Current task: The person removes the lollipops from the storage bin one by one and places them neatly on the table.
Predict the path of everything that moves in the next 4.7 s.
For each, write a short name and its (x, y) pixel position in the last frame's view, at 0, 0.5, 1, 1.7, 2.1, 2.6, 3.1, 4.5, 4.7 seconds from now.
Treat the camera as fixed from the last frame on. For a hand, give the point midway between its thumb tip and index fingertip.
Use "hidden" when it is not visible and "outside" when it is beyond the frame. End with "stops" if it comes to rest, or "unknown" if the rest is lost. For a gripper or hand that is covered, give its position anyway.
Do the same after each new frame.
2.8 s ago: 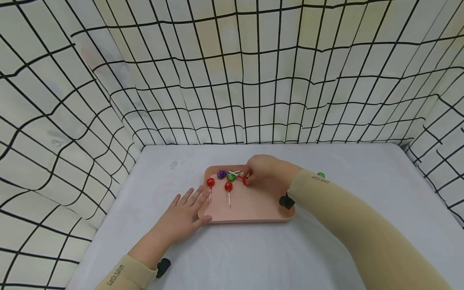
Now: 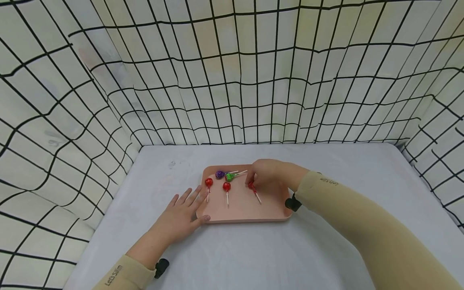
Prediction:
red lollipop: (252, 186) (252, 186) (252, 186) (252, 185) (253, 182) (261, 173) (279, 167) (328, 175) (328, 175)
right hand: (241, 186) (240, 184) (240, 186) (241, 185) (243, 182) (250, 173) (267, 168) (316, 175) (315, 175)

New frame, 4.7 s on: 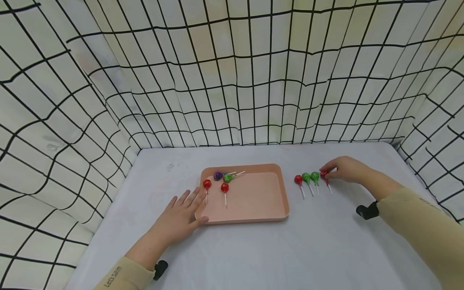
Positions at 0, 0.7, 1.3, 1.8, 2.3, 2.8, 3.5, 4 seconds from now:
right hand: (312, 175) (311, 173) (310, 172) (305, 170) (290, 168) (267, 167) (240, 171) (230, 179)

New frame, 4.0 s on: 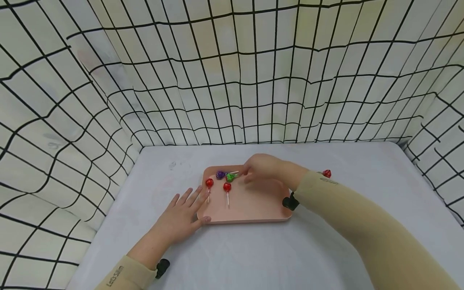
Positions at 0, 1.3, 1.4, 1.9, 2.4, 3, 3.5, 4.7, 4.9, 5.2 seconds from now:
red lollipop: (227, 188) (227, 188) (226, 188) (225, 189) (228, 189) (237, 189) stops
right hand: (232, 179) (217, 189) (216, 189) (216, 190) (218, 192) (227, 189) stops

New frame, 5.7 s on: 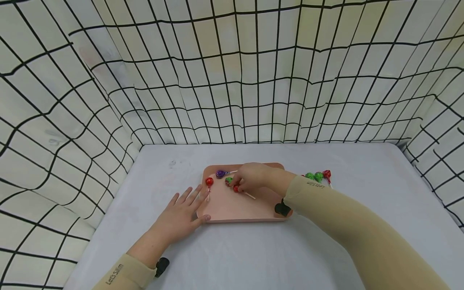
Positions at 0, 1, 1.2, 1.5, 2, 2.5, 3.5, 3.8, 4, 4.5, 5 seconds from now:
red lollipop: (237, 189) (241, 184) (244, 181) (251, 173) (265, 165) (288, 161) (340, 170) (339, 173) (338, 174) stops
right hand: (225, 189) (230, 183) (233, 178) (239, 172) (254, 163) (277, 160) (326, 169) (325, 171) stops

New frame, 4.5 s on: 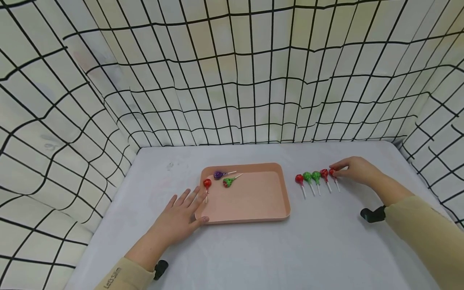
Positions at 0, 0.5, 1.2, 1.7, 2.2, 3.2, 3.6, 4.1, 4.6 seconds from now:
right hand: (321, 171) (319, 170) (321, 167) (309, 165) (287, 166) (249, 170) (236, 173) (226, 177) (219, 183)

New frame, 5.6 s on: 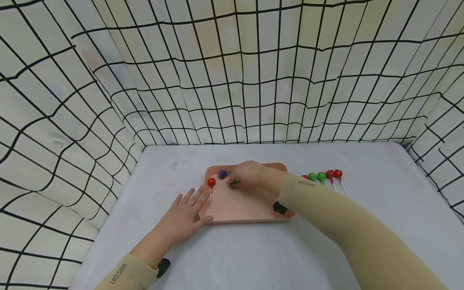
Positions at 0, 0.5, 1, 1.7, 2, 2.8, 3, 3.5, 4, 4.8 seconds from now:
green lollipop: (234, 184) (237, 187) (236, 188) (236, 188) (236, 189) (238, 190) (239, 189) (244, 183) (252, 174) (278, 168)
right hand: (222, 187) (227, 191) (225, 185) (223, 188) (224, 190) (227, 189) (228, 188) (233, 181) (241, 173) (267, 167)

